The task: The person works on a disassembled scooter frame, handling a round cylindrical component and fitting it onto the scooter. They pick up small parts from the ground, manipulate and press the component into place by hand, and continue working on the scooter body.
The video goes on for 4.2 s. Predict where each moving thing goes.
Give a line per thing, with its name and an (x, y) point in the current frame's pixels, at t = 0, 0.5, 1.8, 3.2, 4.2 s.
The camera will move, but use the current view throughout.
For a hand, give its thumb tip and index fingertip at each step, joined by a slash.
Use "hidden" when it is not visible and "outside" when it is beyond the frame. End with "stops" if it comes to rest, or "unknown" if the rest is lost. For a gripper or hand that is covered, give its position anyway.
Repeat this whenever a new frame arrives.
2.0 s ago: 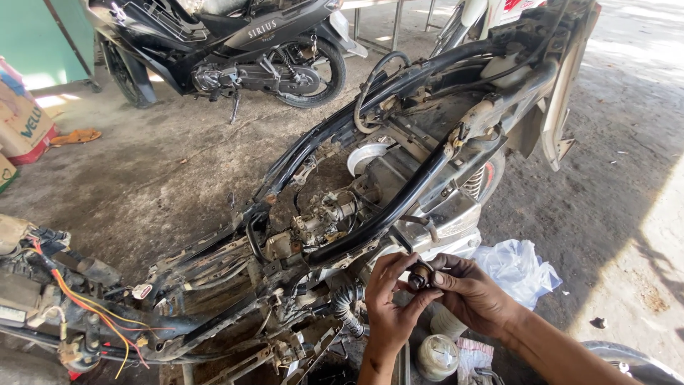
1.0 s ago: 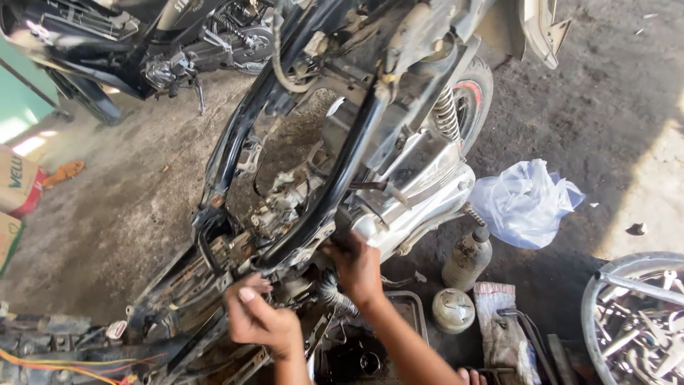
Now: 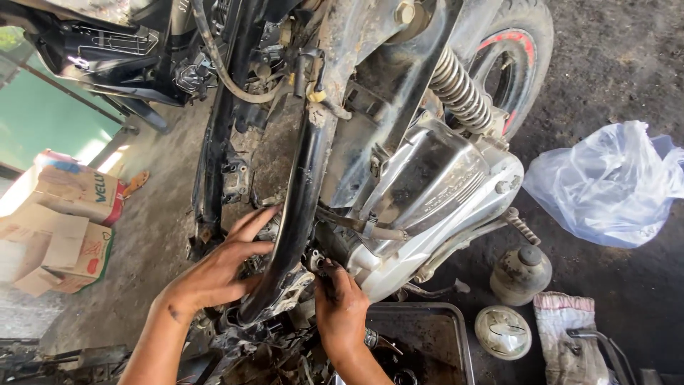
cylindrical metal chain tensioner with flange: (320, 264) (320, 266) (342, 280) (332, 274) (329, 305)
left hand: (258, 282)/(281, 252) (277, 275)/(294, 242) (301, 221)/(294, 231) (314, 221)/(293, 235) (306, 233)/(292, 231)
right hand: (316, 280)/(326, 264) (319, 281)/(319, 260) (353, 287)/(352, 281) (335, 285)/(341, 275) (321, 318)/(338, 299)

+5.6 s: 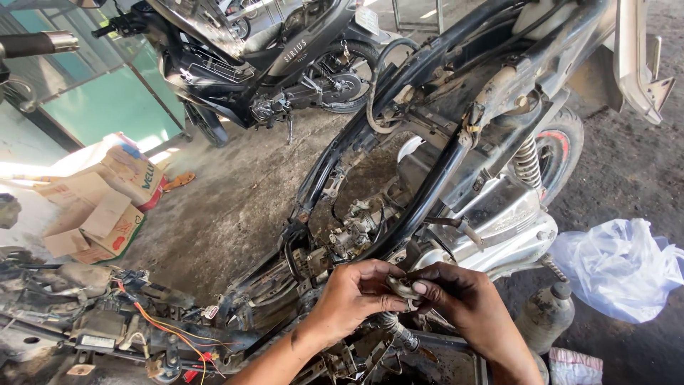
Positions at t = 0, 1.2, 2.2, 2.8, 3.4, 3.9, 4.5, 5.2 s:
cylindrical metal chain tensioner with flange: (403, 288) (391, 279) (382, 265) (390, 272) (390, 269) (369, 236) (373, 238) (382, 255)
left hand: (402, 307)/(404, 280) (385, 282)/(389, 268) (375, 280)/(381, 253) (378, 284)/(390, 258) (381, 279)/(391, 255) (356, 242)/(373, 231) (358, 243)/(373, 238) (371, 257)/(384, 235)
right hand: (418, 291)/(414, 290) (396, 261)/(395, 265) (413, 254)/(407, 258) (426, 262)/(417, 265) (430, 260)/(421, 264) (447, 257)/(444, 261) (442, 259)/(439, 263) (403, 273)/(390, 271)

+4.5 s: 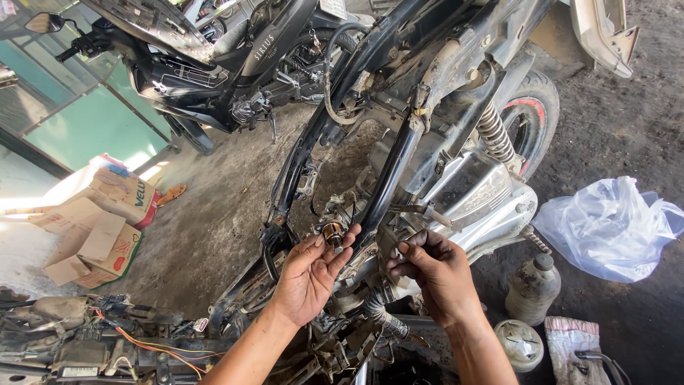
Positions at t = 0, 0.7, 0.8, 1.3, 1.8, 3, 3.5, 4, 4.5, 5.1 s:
cylindrical metal chain tensioner with flange: (333, 233) (343, 250) (341, 254) (321, 280) (316, 286) (315, 285) (317, 287) (315, 295) stops
left hand: (320, 240)/(333, 233) (327, 254)/(340, 230) (327, 260)/(340, 232) (310, 290)/(317, 261) (304, 295)/(311, 266) (318, 298)/(304, 280) (321, 292)/(304, 286) (314, 286)/(307, 292) (308, 284)/(312, 278) (308, 282)/(313, 273)
right hand: (406, 245)/(405, 249) (368, 264)/(355, 263) (364, 271)/(353, 270) (349, 295)/(332, 288) (338, 298)/(323, 292) (327, 300)/(328, 277) (328, 300)/(323, 283) (330, 304)/(319, 289) (335, 297)/(319, 290) (335, 295)/(324, 289)

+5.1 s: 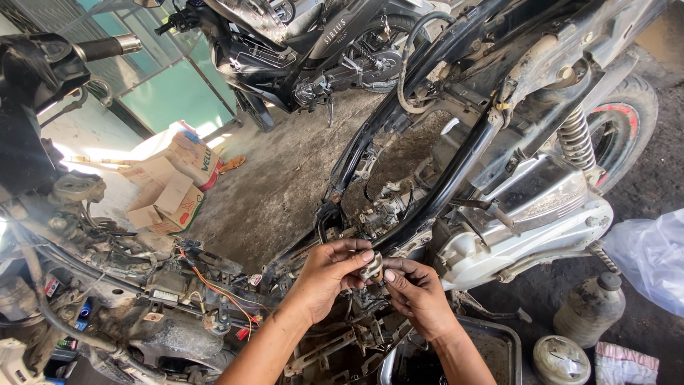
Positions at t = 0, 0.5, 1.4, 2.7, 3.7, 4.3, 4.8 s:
cylindrical metal chain tensioner with flange: (372, 268) (362, 254) (361, 253) (361, 253) (361, 256) (368, 270) (370, 280)
left hand: (367, 255)/(371, 248) (349, 244)/(360, 240) (348, 243)/(363, 233) (368, 262)/(364, 231) (370, 267)/(364, 231) (358, 279)/(382, 235) (353, 285)/(392, 248)
right hand: (388, 273)/(377, 266) (389, 272)/(378, 265) (384, 276)/(376, 265) (370, 283)/(375, 266) (378, 281)/(373, 274) (391, 271)/(367, 279) (386, 276)/(373, 286)

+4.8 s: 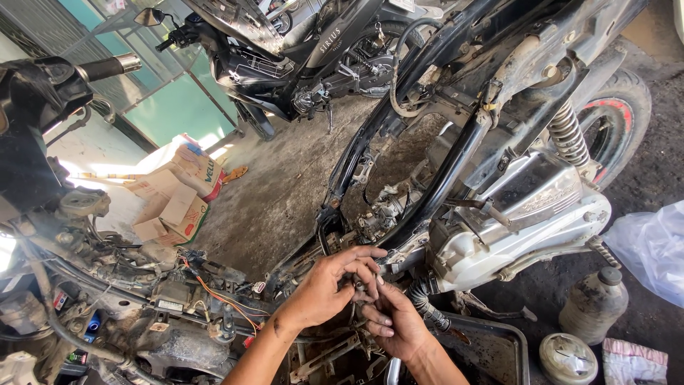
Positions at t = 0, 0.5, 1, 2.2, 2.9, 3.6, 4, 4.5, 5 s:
cylindrical metal chain tensioner with flange: (366, 282) (373, 274) (373, 270) (380, 271) (379, 270) (384, 270) (378, 269) (377, 271) (379, 276)
left hand: (348, 288)/(384, 250) (362, 279)/(376, 240) (376, 283)/(379, 242) (384, 281)/(372, 241) (382, 286)/(381, 245) (379, 283)/(387, 254) (378, 285)/(382, 256) (382, 285)/(380, 242) (388, 295)/(377, 251)
right hand: (383, 278)/(370, 288) (385, 275)/(376, 272) (388, 272)/(376, 271) (398, 275)/(386, 281) (391, 280)/(384, 268) (394, 284)/(399, 267) (388, 281)/(397, 272) (394, 280)/(397, 267) (400, 270)/(394, 270)

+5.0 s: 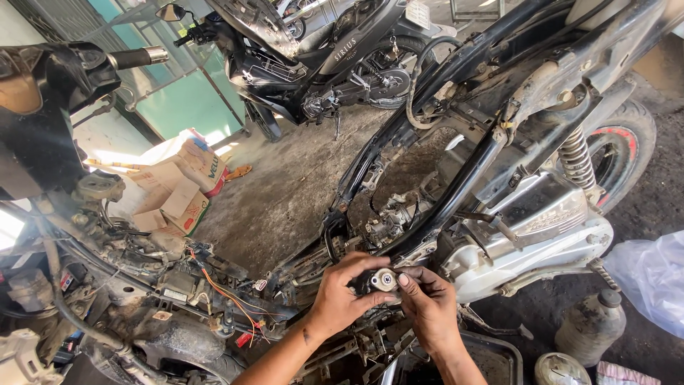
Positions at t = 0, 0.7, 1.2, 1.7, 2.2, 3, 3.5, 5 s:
cylindrical metal chain tensioner with flange: (384, 280) (376, 279) (369, 295) (367, 278) (375, 283) (397, 310) (398, 309) (398, 299)
small thin metal pin: hidden hidden hidden (438, 361) (430, 320) (416, 304) (404, 302) (409, 301)
left hand: (393, 299)/(385, 255) (378, 296)/(383, 268) (377, 312)/(379, 280) (372, 294)/(375, 268) (379, 301)/(382, 277) (399, 330)/(409, 300) (400, 329)/(410, 302) (401, 315)/(398, 283)
right hand: (404, 276)/(398, 276) (401, 274)/(414, 278) (442, 378)/(427, 366) (440, 360)/(426, 348) (426, 324)/(417, 306) (424, 305)/(415, 297) (412, 305)/(411, 295) (419, 309)/(415, 299)

